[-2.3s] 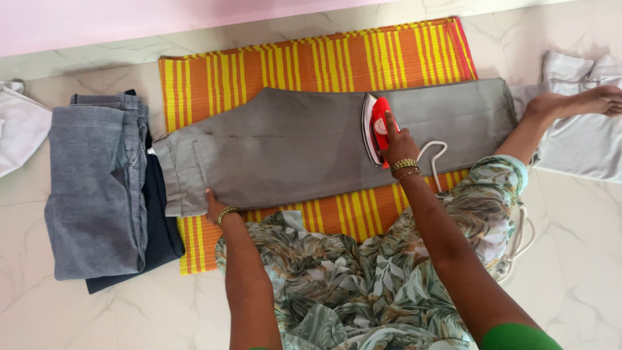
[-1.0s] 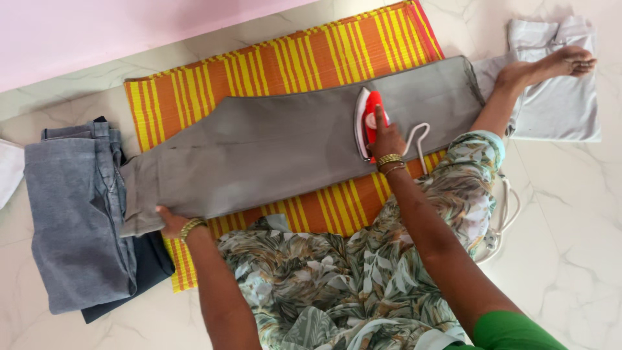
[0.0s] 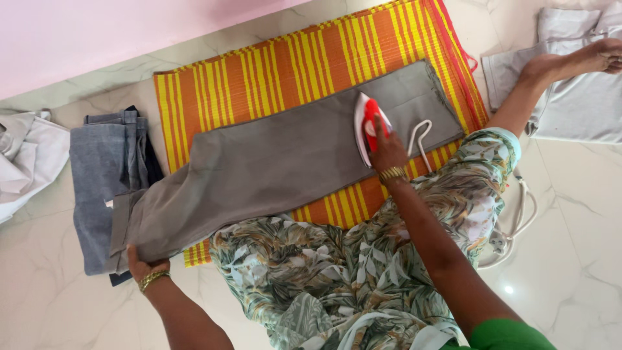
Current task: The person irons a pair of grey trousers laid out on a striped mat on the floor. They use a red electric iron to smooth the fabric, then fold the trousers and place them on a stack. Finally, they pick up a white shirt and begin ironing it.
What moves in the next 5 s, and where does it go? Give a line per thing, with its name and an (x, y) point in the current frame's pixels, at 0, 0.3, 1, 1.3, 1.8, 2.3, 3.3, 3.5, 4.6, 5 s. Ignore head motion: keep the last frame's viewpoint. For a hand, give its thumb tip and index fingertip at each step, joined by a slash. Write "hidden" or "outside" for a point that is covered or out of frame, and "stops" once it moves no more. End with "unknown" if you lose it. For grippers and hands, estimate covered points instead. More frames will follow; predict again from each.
grey trousers: (277, 163) (288, 155) (365, 121) (364, 117) (366, 124) (226, 67) (107, 188) stops
red electric iron: (372, 128) (424, 138) (467, 241) (462, 237) (466, 236) (467, 237) (461, 230) (443, 204) (447, 135) (436, 151)
left hand: (129, 243)/(138, 240) (136, 173)/(154, 184) (316, 176)/(293, 162) (311, 155)/(288, 155) (325, 117)/(321, 105) (109, 31)/(128, 26) (185, 226)/(185, 230) (266, 176)/(251, 169) (329, 200)/(322, 179) (398, 173)/(383, 142)
right hand: (375, 148)/(377, 115) (418, 156)/(431, 141) (477, 247)/(469, 233) (474, 243)/(468, 230) (478, 240)/(473, 229) (480, 237)/(474, 228) (471, 231)/(468, 225) (451, 206)/(454, 205) (449, 135)/(456, 128) (415, 183)/(432, 160)

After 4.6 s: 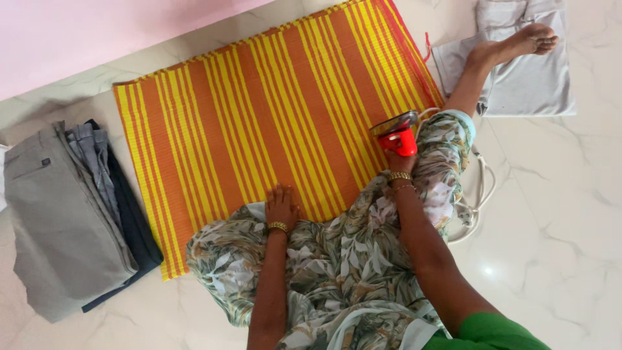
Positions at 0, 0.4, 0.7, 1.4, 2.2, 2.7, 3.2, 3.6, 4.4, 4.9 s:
red electric iron: (398, 134) (383, 150) (403, 101) (407, 114) stops
whitish-grey shirt: (525, 76) (525, 76) (525, 76) (525, 76) (540, 69) (532, 74) (528, 74) (519, 85) (375, 145) (260, 194)
left hand: (297, 207)/(288, 187) (356, 174)/(338, 146) (377, 183)/(379, 191) (353, 191)/(348, 183) (346, 183)/(347, 188) (343, 186)/(344, 190) (340, 185)/(341, 189) (340, 185)/(342, 189) (331, 186)/(333, 186) (217, 204)/(232, 191)
right hand: (400, 133)/(406, 127) (369, 182)/(382, 159) (387, 126)/(400, 113) (411, 127)/(419, 117) (507, 101)/(507, 100) (512, 104)/(505, 108) (512, 96)/(500, 97) (497, 99)/(487, 99) unknown

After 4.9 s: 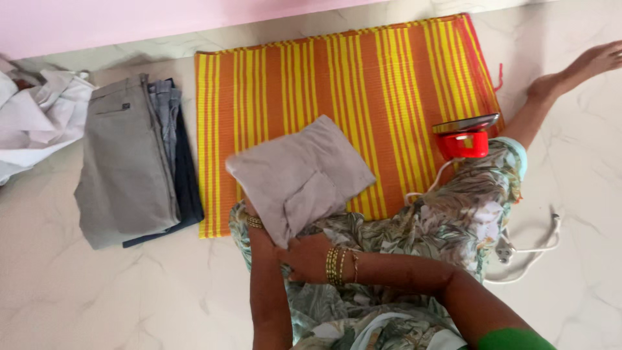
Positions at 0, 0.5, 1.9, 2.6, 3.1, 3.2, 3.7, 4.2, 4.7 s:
whitish-grey shirt: (301, 177) (293, 165) (283, 142) (314, 99) (331, 142) (330, 142) (415, 168) (426, 159) (336, 32)
left hand: (265, 174)/(280, 165) (249, 172)/(264, 161) (266, 137)/(270, 126) (254, 40)/(270, 39) (319, 143)/(315, 148) (330, 157)/(322, 154) (334, 168)/(336, 142) (275, 139)/(268, 134) (142, 58)/(141, 49)
right hand: (289, 276)/(271, 249) (290, 223)/(281, 192) (323, 203)/(338, 157) (386, 153)/(381, 146) (376, 167)/(380, 175) (377, 160)/(384, 164) (507, 186)/(498, 172) (567, 139)/(555, 130) outside

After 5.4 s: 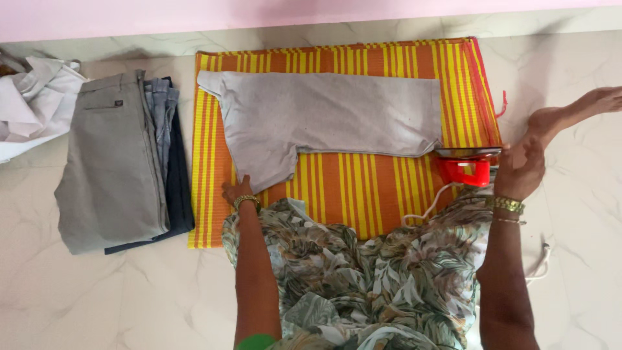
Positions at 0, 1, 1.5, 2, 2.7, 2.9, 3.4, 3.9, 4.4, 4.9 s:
red electric iron: (466, 165) (485, 167) (486, 188) (488, 189) (484, 188) (485, 190) (485, 188) (473, 183) (467, 177) (465, 165)
whitish-grey shirt: (316, 115) (314, 124) (314, 124) (314, 124) (319, 124) (330, 131) (337, 128) (333, 129) (330, 124) (326, 124)
left hand: (249, 175)/(227, 182) (293, 186)/(278, 166) (377, 177)/(382, 156) (422, 164)/(429, 152) (439, 159)/(433, 160) (450, 168)/(450, 166) (275, 163)/(247, 168) (265, 174)/(240, 174) (259, 181)/(241, 185) (300, 182)/(295, 177)
right hand: (503, 148)/(527, 140) (495, 179)/(502, 175) (515, 191)/(503, 193) (517, 197)/(502, 196) (512, 196)/(497, 196) (513, 197)/(498, 195) (516, 187)/(499, 188) (512, 171)/(494, 173) (476, 170)/(482, 169) (459, 165)/(472, 157)

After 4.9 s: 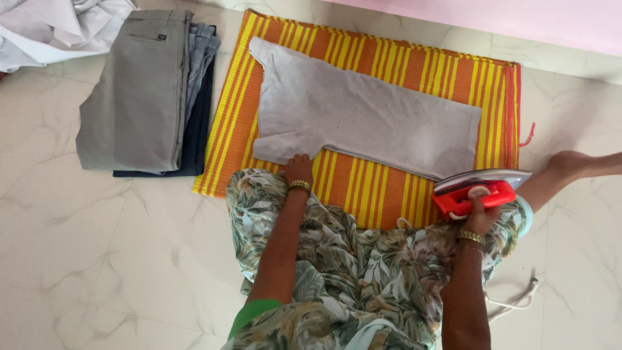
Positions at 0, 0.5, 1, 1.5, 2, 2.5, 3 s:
red electric iron: (478, 192) (415, 141) (388, 138) (401, 134) (424, 140) (448, 151) (456, 145)
left hand: (308, 165)/(305, 159) (323, 173)/(317, 150) (329, 181)/(320, 152) (329, 184)/(319, 152) stops
right hand: (471, 191)/(486, 188) (416, 137)/(438, 124) (388, 155)/(398, 124) (399, 148)/(412, 119) (423, 156)/(439, 127) (445, 164)/(465, 138) (438, 178)/(475, 162)

